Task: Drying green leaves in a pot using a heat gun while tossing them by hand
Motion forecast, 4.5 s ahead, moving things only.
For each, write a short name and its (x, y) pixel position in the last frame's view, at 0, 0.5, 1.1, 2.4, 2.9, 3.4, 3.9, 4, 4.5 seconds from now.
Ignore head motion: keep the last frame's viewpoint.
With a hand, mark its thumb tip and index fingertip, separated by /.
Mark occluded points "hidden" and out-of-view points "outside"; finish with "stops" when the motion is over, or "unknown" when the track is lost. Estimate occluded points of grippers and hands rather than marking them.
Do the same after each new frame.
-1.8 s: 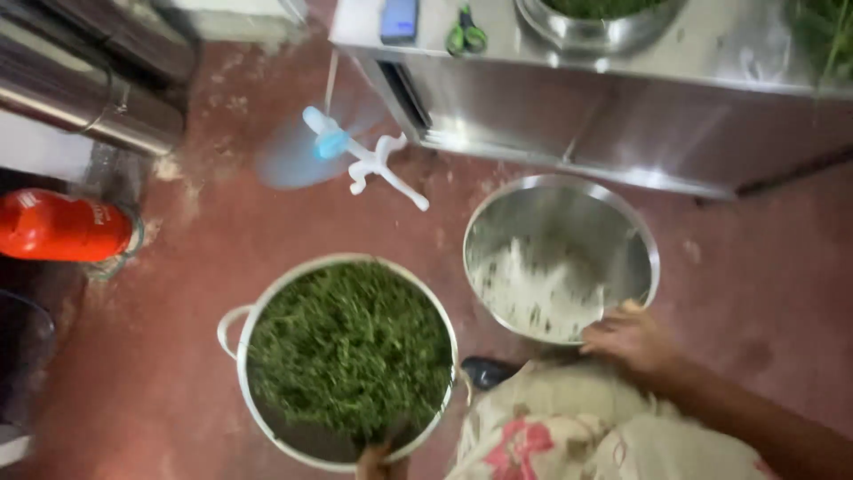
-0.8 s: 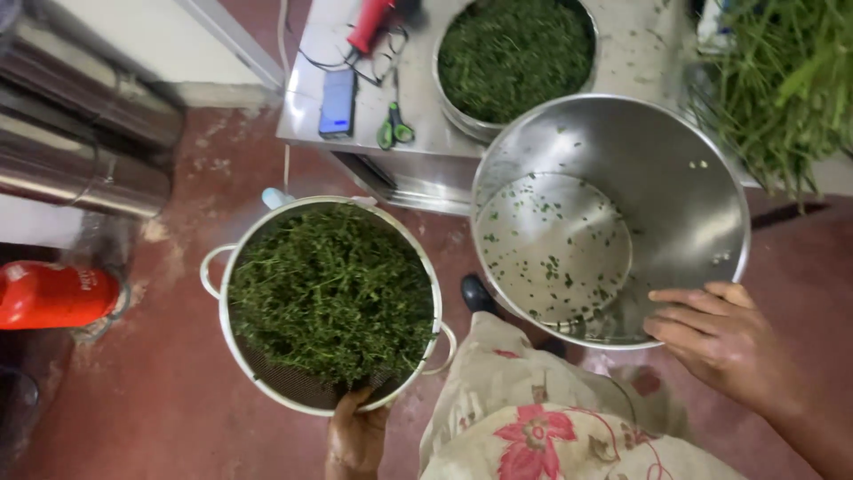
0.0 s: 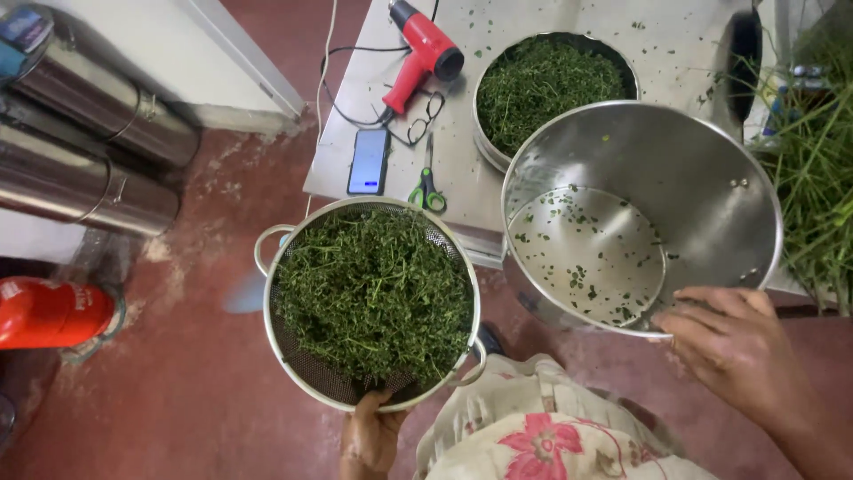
perforated steel colander: (372, 304) (365, 252) (448, 75) outside outside (755, 31) outside outside outside
large steel pot: (640, 221) (651, 135) (671, 100) stops
bunch of green leaves: (373, 296) (369, 256) (433, 101) (631, 108) (575, 165) stops
left hand: (388, 394)/(387, 372) (378, 336)/(380, 321) (447, 193)/(449, 182) outside (545, 13)/outside outside (518, 56)/outside (514, 76)/(504, 21) (556, 81)/(518, 42)
right hand: (672, 343)/(656, 323) (657, 230)/(659, 219) (718, 119)/(700, 85) (692, 180)/(665, 177) (727, 61)/(717, 68) (802, 11)/outside outside outside outside

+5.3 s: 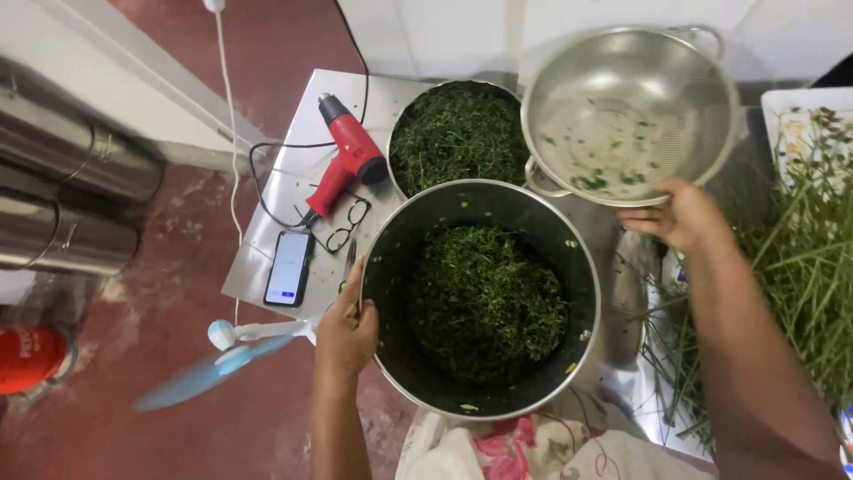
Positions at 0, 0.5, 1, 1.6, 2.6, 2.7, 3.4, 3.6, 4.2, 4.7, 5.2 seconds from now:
perforated steel colander: (629, 117) (700, 66) (510, 63) (463, 69) (444, 87) (457, 87) (672, 58) (678, 53) (600, 139) (544, 171) (544, 171)
large steel pot: (480, 299) (480, 296) (480, 296) (480, 296) (480, 296) (480, 296) (480, 296) (480, 296) (495, 299) (507, 289) (480, 296)
left hand: (366, 308)/(361, 256) (379, 249)/(367, 214) (442, 167)/(436, 147) (420, 169)/(421, 153) (422, 168)/(425, 148) (424, 169)/(424, 149) (484, 172)/(485, 150) (487, 177)/(487, 157) (489, 188)/(484, 182) (473, 168)/(478, 149) (325, 210)/(326, 193)
right hand: (656, 186)/(646, 182) (758, 147)/(721, 177) (609, 86)/(605, 90) (542, 141)/(546, 136) (613, 162)/(598, 161) (618, 174)/(605, 172) (701, 153)/(714, 139) (785, 171)/(841, 165) (699, 152)/(728, 138) unknown

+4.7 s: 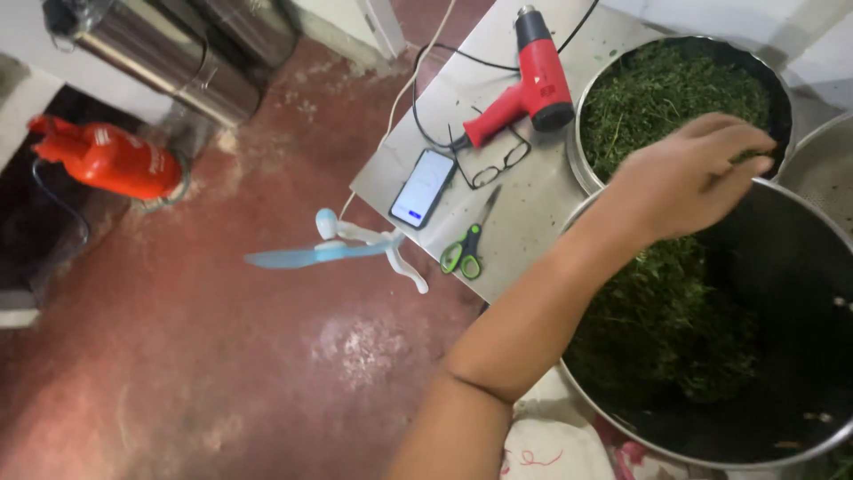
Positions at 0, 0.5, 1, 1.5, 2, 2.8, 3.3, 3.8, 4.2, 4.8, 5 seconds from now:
large steel pot: (720, 324) (675, 314) stops
bunch of green leaves: (666, 320) (666, 320) (666, 320) (611, 311) (621, 312) (614, 330) (615, 316) (614, 327) (647, 315) (636, 316) (636, 316)
red and black heat gun: (538, 83) (524, 84) (524, 90) (492, 88) (438, 133) (671, 201) (667, 194) (669, 190) (677, 185) (678, 189) (684, 201)
left hand: (751, 164)/(767, 141) (474, 140)/(483, 123) (488, 123)/(484, 96) (452, 133)/(458, 107) (472, 187)/(498, 171) (589, 253)/(640, 226) (592, 237)/(630, 227) (600, 240)/(633, 227) (603, 234)/(627, 227) (612, 239)/(632, 229) (606, 241)/(633, 243)

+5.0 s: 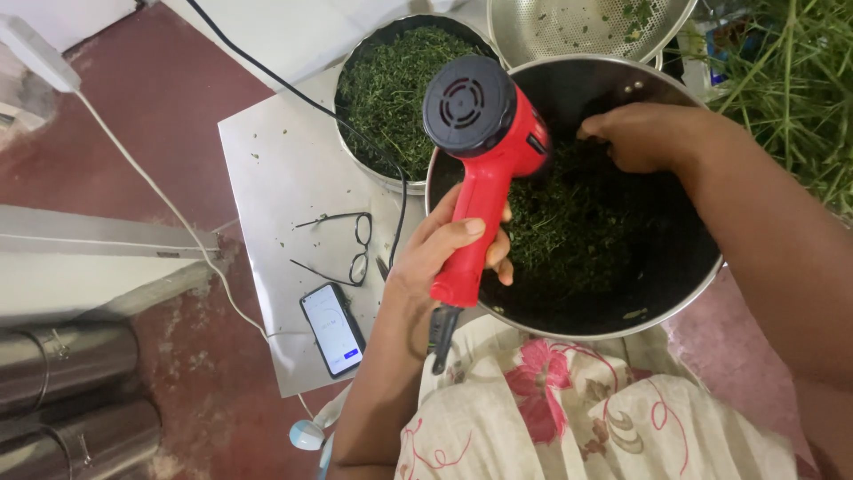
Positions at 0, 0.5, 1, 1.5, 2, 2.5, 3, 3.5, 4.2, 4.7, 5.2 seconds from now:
bunch of green leaves: (566, 223) (572, 225) (556, 251) (568, 221) (547, 219) (551, 216) (550, 231) (555, 230) (577, 188) (565, 228) (569, 218)
red and black heat gun: (486, 144) (479, 143) (470, 146) (490, 147) (478, 144) (432, 171) (389, 188) (383, 193) (372, 204) (389, 203) (391, 215)
left hand: (481, 226)/(498, 202) (480, 229)/(494, 191) (477, 232)/(489, 192) (479, 239)/(500, 193) (476, 232)/(490, 188) (425, 273)/(454, 230) (379, 296)/(414, 250) (371, 303)/(404, 236) (363, 314)/(398, 264) (381, 311)/(413, 264) (382, 321)/(412, 274)
right hand: (624, 149)/(580, 144) (615, 167)/(610, 176) (515, 278)/(497, 241) (546, 275)/(503, 241) (543, 237)/(541, 213) (588, 136)/(565, 115) (590, 263)/(566, 266) (568, 187)/(551, 158) (636, 179)/(583, 117) (569, 194)/(553, 168) (570, 190)/(559, 169)

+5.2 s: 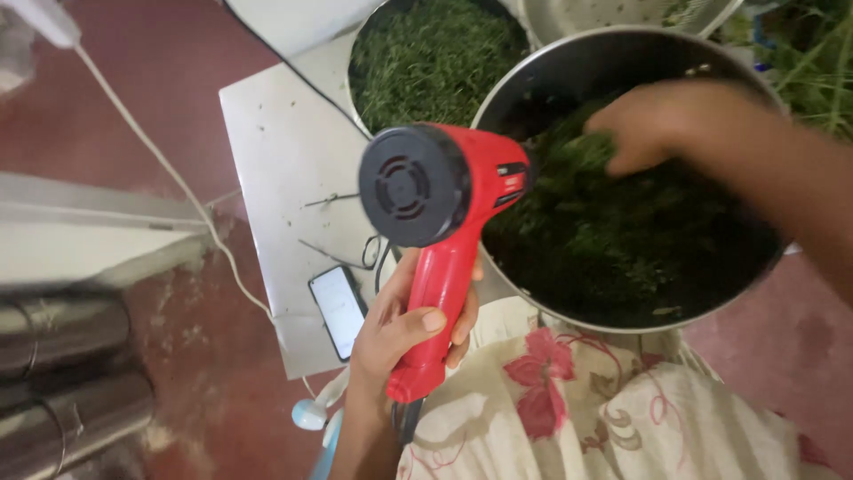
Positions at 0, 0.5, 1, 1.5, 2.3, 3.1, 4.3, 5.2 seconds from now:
bunch of green leaves: (606, 207) (605, 209) (610, 219) (600, 202) (619, 158) (631, 167) (628, 220) (609, 238)
red and black heat gun: (450, 200) (455, 199) (456, 213) (459, 215) (456, 240) (466, 259) (473, 262) (469, 254)
left hand: (444, 318)/(466, 265) (452, 318)/(474, 271) (451, 331)/(473, 279) (454, 333)/(473, 279) (450, 355)/(478, 305) (460, 367)/(483, 311) (468, 370)/(488, 306) (466, 365)/(493, 315)
right hand: (610, 178)/(597, 154) (622, 156)/(593, 114) (599, 201)/(563, 163) (620, 166)/(607, 141) (658, 121)/(622, 86) (653, 196)/(621, 170) (594, 179)/(575, 143) (588, 222)/(553, 187)

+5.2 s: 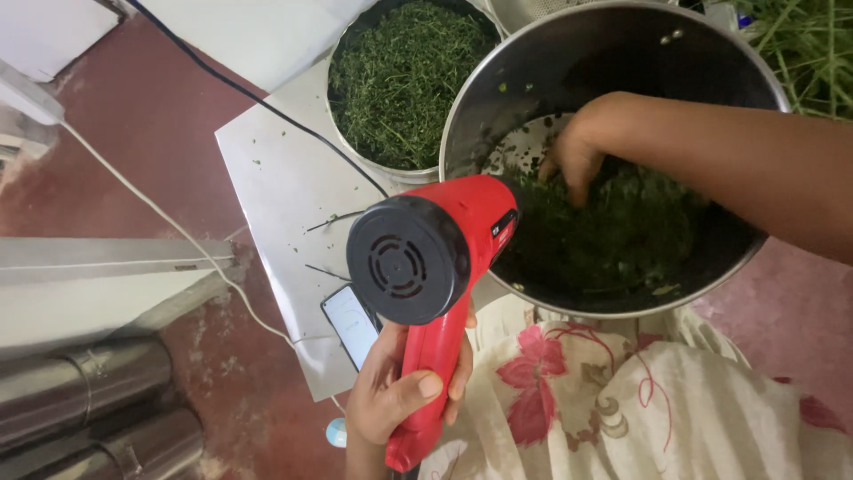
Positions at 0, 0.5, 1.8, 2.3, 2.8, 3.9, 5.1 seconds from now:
bunch of green leaves: (606, 220) (627, 184) (614, 150) (597, 180) (597, 180) (608, 176) (615, 182)
red and black heat gun: (436, 267) (438, 268) (433, 261) (430, 259) (465, 284) (549, 262) (537, 258)
left hand: (438, 381)/(472, 322) (436, 375)/(467, 325) (432, 371)/(466, 317) (435, 370)/(467, 316) (517, 407)/(523, 338) (667, 348)/(612, 292) (656, 342)/(590, 274)
right hand: (582, 208)/(544, 176) (637, 189)/(589, 136) (615, 135)/(593, 120) (591, 177)/(547, 153) (575, 131)/(532, 103) (563, 158)/(506, 149) (581, 201)/(524, 195)

